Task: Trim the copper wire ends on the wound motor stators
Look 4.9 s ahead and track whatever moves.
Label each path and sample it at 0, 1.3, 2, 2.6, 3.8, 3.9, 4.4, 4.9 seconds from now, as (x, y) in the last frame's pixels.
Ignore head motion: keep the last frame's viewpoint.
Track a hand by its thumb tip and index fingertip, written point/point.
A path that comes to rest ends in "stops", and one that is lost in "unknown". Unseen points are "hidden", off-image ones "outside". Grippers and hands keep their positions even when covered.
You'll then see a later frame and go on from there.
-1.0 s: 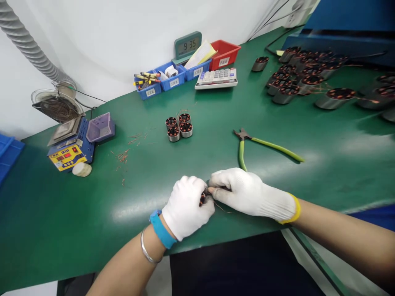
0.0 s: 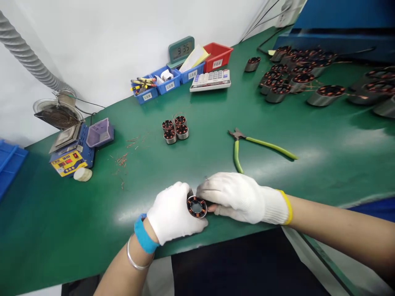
copper-wound motor stator: (197, 206) (207, 209) (204, 198) (206, 196) (200, 199) (199, 197) (196, 194) (201, 194)
left hand: (200, 217)/(188, 205) (223, 218)/(209, 191) (216, 211)/(206, 204) (191, 192)/(186, 177) (206, 205)/(197, 205) (204, 204)/(197, 204) (183, 195)/(191, 186) (193, 182)/(183, 195)
right hand: (208, 209)/(194, 196) (212, 207)/(230, 215) (213, 206)/(239, 210) (208, 198)/(225, 200) (224, 186)/(215, 194) (237, 183)/(233, 193) (201, 203)/(198, 196) (203, 197)/(204, 195)

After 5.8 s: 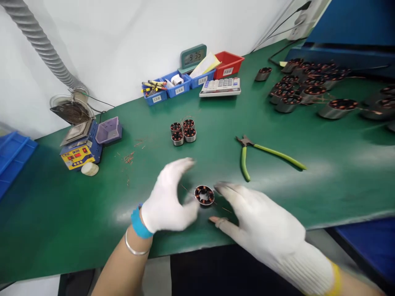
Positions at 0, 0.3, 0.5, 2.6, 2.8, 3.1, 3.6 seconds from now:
copper-wound motor stator: (204, 197) (204, 201) (187, 194) hidden (172, 205) (177, 197) (184, 200)
green-handled cutting pliers: (254, 151) (254, 151) (254, 151) (230, 197) (244, 190) (271, 177) (271, 177)
left hand: (189, 191)/(189, 164) (204, 203)/(210, 193) (189, 197)/(190, 191) (186, 190)/(174, 168) (171, 178)/(162, 159) (181, 205)/(180, 182) (189, 204)/(186, 182)
right hand: (215, 209)/(212, 191) (228, 204)/(228, 209) unknown

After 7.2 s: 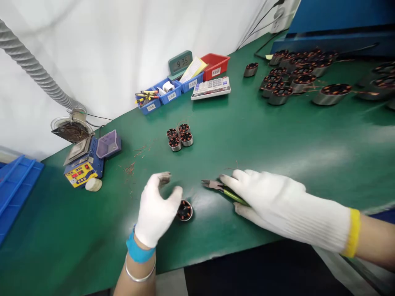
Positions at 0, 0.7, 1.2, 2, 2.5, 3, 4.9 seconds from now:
copper-wound motor stator: (184, 211) (183, 192) (183, 211) (279, 113) (304, 102) stops
green-handled cutting pliers: (227, 192) (226, 191) (224, 191) (187, 169) stops
copper-wound motor stator: (186, 139) (186, 139) (186, 139) (186, 139) (186, 139) (187, 139) (220, 206)
left hand: (177, 188)/(172, 178) (188, 194)/(189, 194) (186, 189)/(188, 191) (171, 171)/(163, 166) (173, 172)/(165, 164) (210, 200)/(204, 179) (231, 226)/(204, 167)
right hand: (238, 197)/(225, 180) (231, 203)/(217, 164) (251, 203)/(237, 188) (261, 117)/(267, 111) (208, 137)/(207, 123) (185, 144)/(187, 137) (225, 210)/(207, 176)

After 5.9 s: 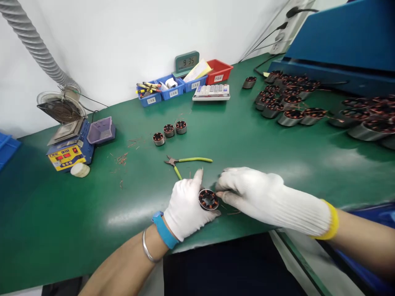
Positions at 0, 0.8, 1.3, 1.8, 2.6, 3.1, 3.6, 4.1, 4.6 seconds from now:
copper-wound motor stator: (209, 200) (212, 205) (215, 207) (214, 206) (212, 205) (212, 202) (208, 202) (209, 206) (204, 202)
left hand: (217, 208)/(202, 171) (216, 212)/(209, 170) (217, 213)/(210, 172) (219, 212)/(209, 174) (213, 203)/(210, 197) (215, 209)/(212, 180) (204, 204)/(177, 161) (214, 212)/(199, 168) (210, 210)/(200, 173)
right hand: (218, 190)/(221, 194) (213, 180)/(212, 183) (243, 190)/(241, 194) (240, 224)/(228, 217) (239, 222)/(230, 210) (221, 188)/(218, 195) (209, 196)/(208, 199) (211, 185)/(215, 188) (221, 189)/(224, 192)

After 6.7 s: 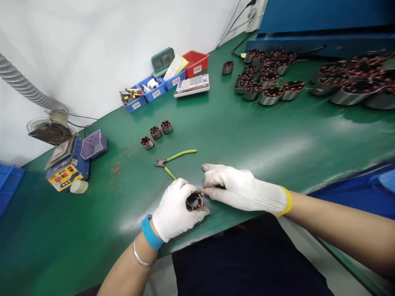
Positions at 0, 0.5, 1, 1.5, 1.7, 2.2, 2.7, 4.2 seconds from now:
copper-wound motor stator: (194, 201) (199, 202) (193, 201) (192, 206) (194, 205) (199, 207) (217, 217) (185, 208)
left hand: (202, 207)/(201, 196) (200, 202)/(201, 203) (200, 204)/(199, 194) (200, 220)/(190, 204) (201, 218)/(191, 205) (210, 214)/(197, 201) (224, 252)/(205, 223) (142, 175)/(157, 191)
right hand: (205, 189)/(207, 195) (210, 192)/(211, 198) (212, 217)/(210, 215) unknown

